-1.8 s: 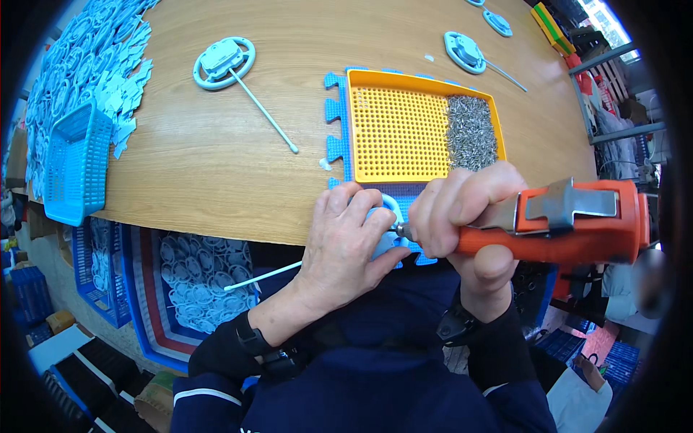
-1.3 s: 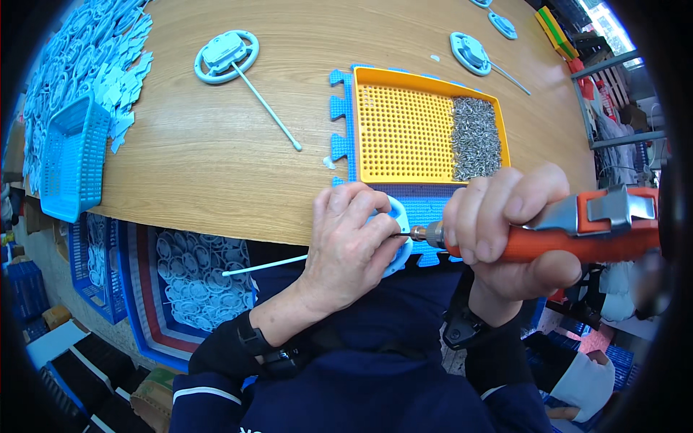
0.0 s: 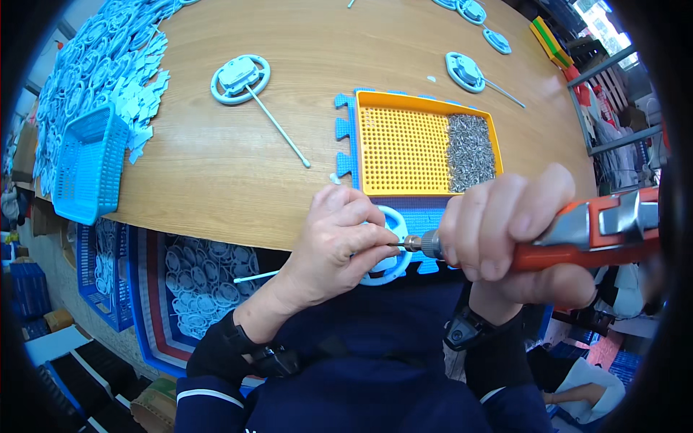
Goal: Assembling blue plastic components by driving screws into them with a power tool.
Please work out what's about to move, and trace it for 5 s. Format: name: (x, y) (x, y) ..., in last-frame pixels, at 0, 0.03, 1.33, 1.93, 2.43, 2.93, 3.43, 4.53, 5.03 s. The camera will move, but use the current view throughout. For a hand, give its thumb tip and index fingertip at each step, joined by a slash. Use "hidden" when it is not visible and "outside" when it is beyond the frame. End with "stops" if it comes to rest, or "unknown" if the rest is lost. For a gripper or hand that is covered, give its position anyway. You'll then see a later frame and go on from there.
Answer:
orange electric screwdriver: (552, 238) (552, 243) (528, 238) (478, 63) (463, 57) (555, 138) (548, 215) (542, 206) (540, 209)
blue toy steering wheel with antenna: (239, 79) (239, 79) (239, 79) (239, 79) (240, 69) (388, 249) (397, 237) (393, 239) (391, 239)
left hand: (386, 251)/(390, 232) (389, 255)/(393, 232) (395, 257)/(395, 238) (240, 156)/(217, 113) (254, 106)/(236, 68) (378, 297)/(403, 231) (392, 268)/(392, 214) (402, 243)/(404, 224) (396, 246)/(397, 235)
right hand: (591, 296)/(529, 213) (580, 306)/(520, 222) (430, 282)/(450, 233) (443, 50)/(431, 55) (422, 46)/(420, 57) (606, 155)/(534, 95) (541, 254)/(489, 189) (550, 241)/(493, 185) (568, 252)/(504, 191)

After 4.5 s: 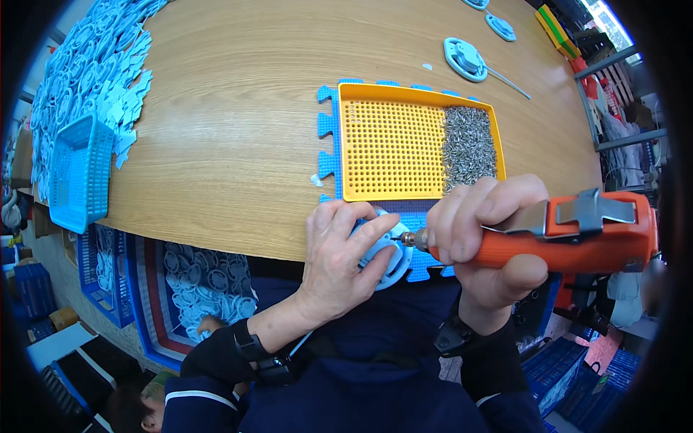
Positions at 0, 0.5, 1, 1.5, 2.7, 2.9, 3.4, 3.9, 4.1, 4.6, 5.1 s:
orange electric screwdriver: (547, 238) (544, 242) (561, 265) (574, 310) (568, 313) (554, 273) (528, 255) (537, 211) (597, 218) (602, 185) (577, 223)
blue toy steering wheel with antenna: (376, 250) (374, 249) (373, 247) (376, 246) (376, 246) (375, 250) (375, 248) (375, 241) (316, 275) hidden hidden
blue toy steering wheel with antenna: (466, 60) (466, 60) (466, 60) (466, 60) (466, 60) (466, 60) (466, 60) (466, 60) (466, 60) (466, 60) (444, 67)
left hand: (389, 250)/(391, 231) (383, 252)/(383, 242) (386, 273)/(382, 260) (387, 313)/(391, 300) (386, 311)/(399, 269) (388, 285)/(389, 229) (392, 256)/(387, 236) (390, 267)/(390, 229) (323, 299)/(321, 264) (339, 156)/(356, 110) (440, 78)/(449, 56)
right hand: (550, 288)/(489, 202) (570, 301)/(502, 213) (613, 324)/(570, 246) (605, 380)/(598, 315) (605, 373)/(583, 296) (575, 340)/(528, 239) (524, 299)/(471, 208) (526, 241)/(465, 187) (605, 247)/(555, 182) (590, 170)/(582, 162) (553, 207)/(563, 198)

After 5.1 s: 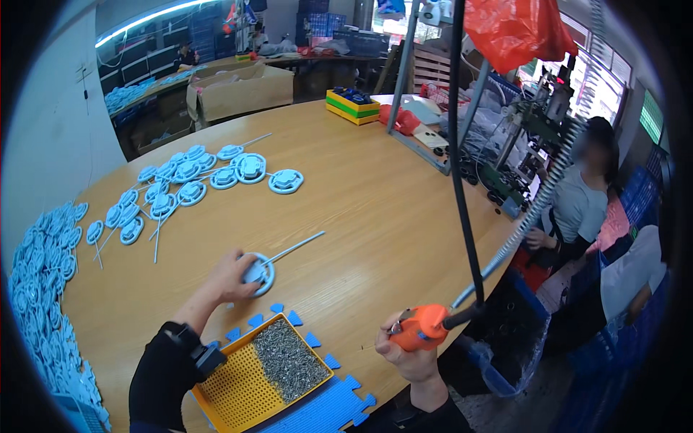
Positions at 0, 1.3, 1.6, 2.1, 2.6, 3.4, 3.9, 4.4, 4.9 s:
orange electric screwdriver: (418, 328) (203, 360) (192, 356) (194, 342) (190, 351) outside outside outside outside
blue toy steering wheel with antenna: (253, 274) outside outside outside outside (244, 430) (246, 428) (244, 431) outside
yellow tray of screws: (260, 376) (260, 376) (251, 366) (247, 360) stops
left hand: (254, 288)/(252, 260) outside outside outside/(263, 430) outside/(198, 432) outside/(225, 428) outside/(225, 426) outside/(225, 430) outside
right hand: (373, 349)/(388, 323) (179, 366)/(187, 348) (172, 363)/(180, 349) (172, 345)/(183, 336) (172, 358)/(178, 335) outside outside outside outside

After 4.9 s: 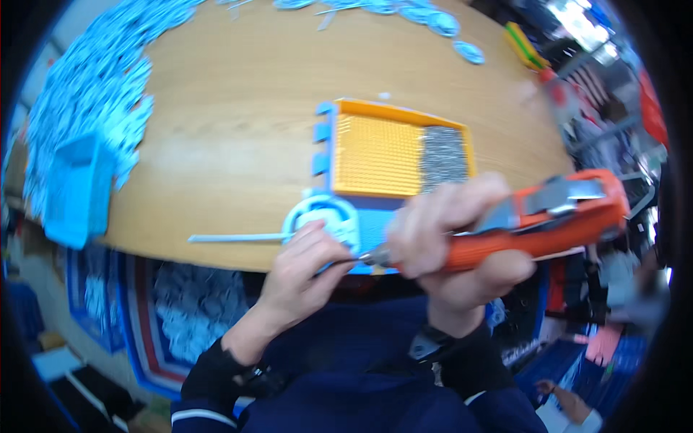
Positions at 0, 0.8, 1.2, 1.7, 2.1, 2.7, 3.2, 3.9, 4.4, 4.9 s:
orange electric screwdriver: (514, 227) (504, 192) (449, 184) (438, 172) (453, 194) (560, 198) (536, 161) (511, 148) (509, 128) (508, 128)
blue toy steering wheel with antenna: (323, 227) (323, 233) (324, 236) (325, 236) (317, 245) hidden hidden hidden hidden hidden
left hand: (346, 265)/(343, 259) (341, 253)/(328, 204) (340, 248)/(323, 210) (346, 243)/(339, 222) (340, 269)/(333, 239) (272, 346)/(264, 348) (251, 320)/(247, 317) unknown
right hand: (523, 275)/(449, 207) (460, 250)/(406, 177) (401, 221)/(376, 175) (354, 229)/(363, 188) (472, 204)/(419, 185) (543, 191)/(548, 182) (503, 169)/(514, 161) (466, 179)/(466, 179) (465, 180)/(464, 181) (464, 180)/(459, 182)

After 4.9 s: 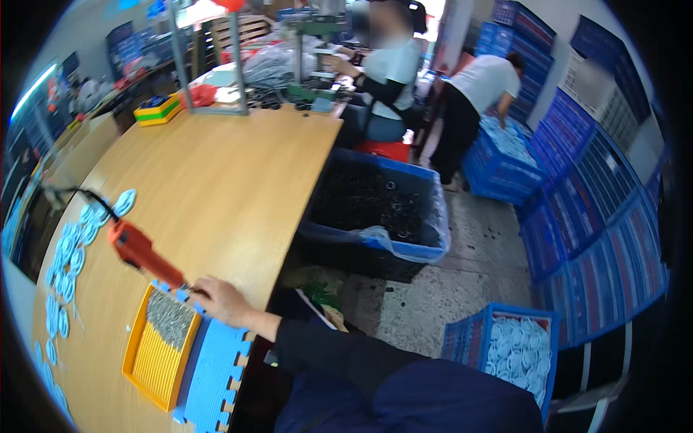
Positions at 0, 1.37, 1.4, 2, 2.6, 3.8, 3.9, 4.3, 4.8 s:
blue toy steering wheel with antenna: hidden (48, 274) (48, 274) (48, 274) (48, 274) (56, 304) (58, 301) (75, 333) (83, 359)
blue toy steering wheel with antenna: hidden hidden hidden (59, 245) (59, 245) (59, 245) (59, 245) (65, 294) (68, 321)
blue toy steering wheel with antenna: hidden (63, 236) (63, 236) (63, 236) (84, 213) (119, 268) (117, 279) (106, 318) (104, 336)
blue toy steering wheel with antenna: (125, 202) (125, 202) (125, 202) (125, 202) (125, 202) (125, 202) (125, 202) (125, 202) (110, 272)
blue toy steering wheel with antenna: hidden (85, 224) (85, 224) (85, 224) (85, 224) (125, 212) (111, 233) (98, 299) (108, 308)
blue toy steering wheel with antenna: hidden hidden hidden hidden hidden (108, 207) (102, 216) (74, 282) (75, 307)
blue toy steering wheel with antenna: hidden hidden hidden hidden hidden (121, 227) (110, 242) (109, 355) (132, 386)
blue toy steering wheel with antenna: hidden hidden hidden hidden (70, 320) (70, 320) (70, 320) (77, 356) (107, 395)
right hand: (193, 295)/(198, 293) (173, 345)/(162, 334) (165, 351)/(155, 339) (94, 288)/(87, 270) (82, 219)/(82, 203) (122, 201)/(117, 187) (108, 221)/(101, 207) (91, 297)/(79, 287) (111, 273)/(104, 259)

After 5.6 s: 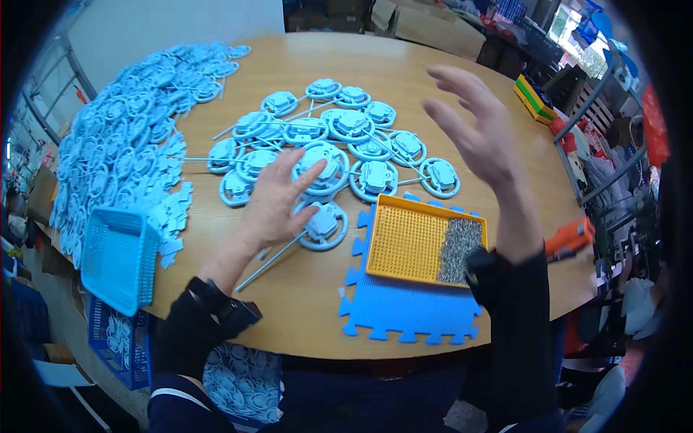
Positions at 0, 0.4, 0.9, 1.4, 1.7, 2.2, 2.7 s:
left hand: (319, 213)/(333, 169) (310, 332)/(307, 311) (307, 327)/(305, 310) (307, 323)/(303, 308) (308, 328)/(303, 313) (309, 329)/(302, 318) (314, 313)/(306, 299)
right hand: (439, 113)/(446, 85) (490, 333)/(496, 322) (492, 315)/(496, 304) (491, 290)/(490, 283) (485, 287)/(488, 276) stops

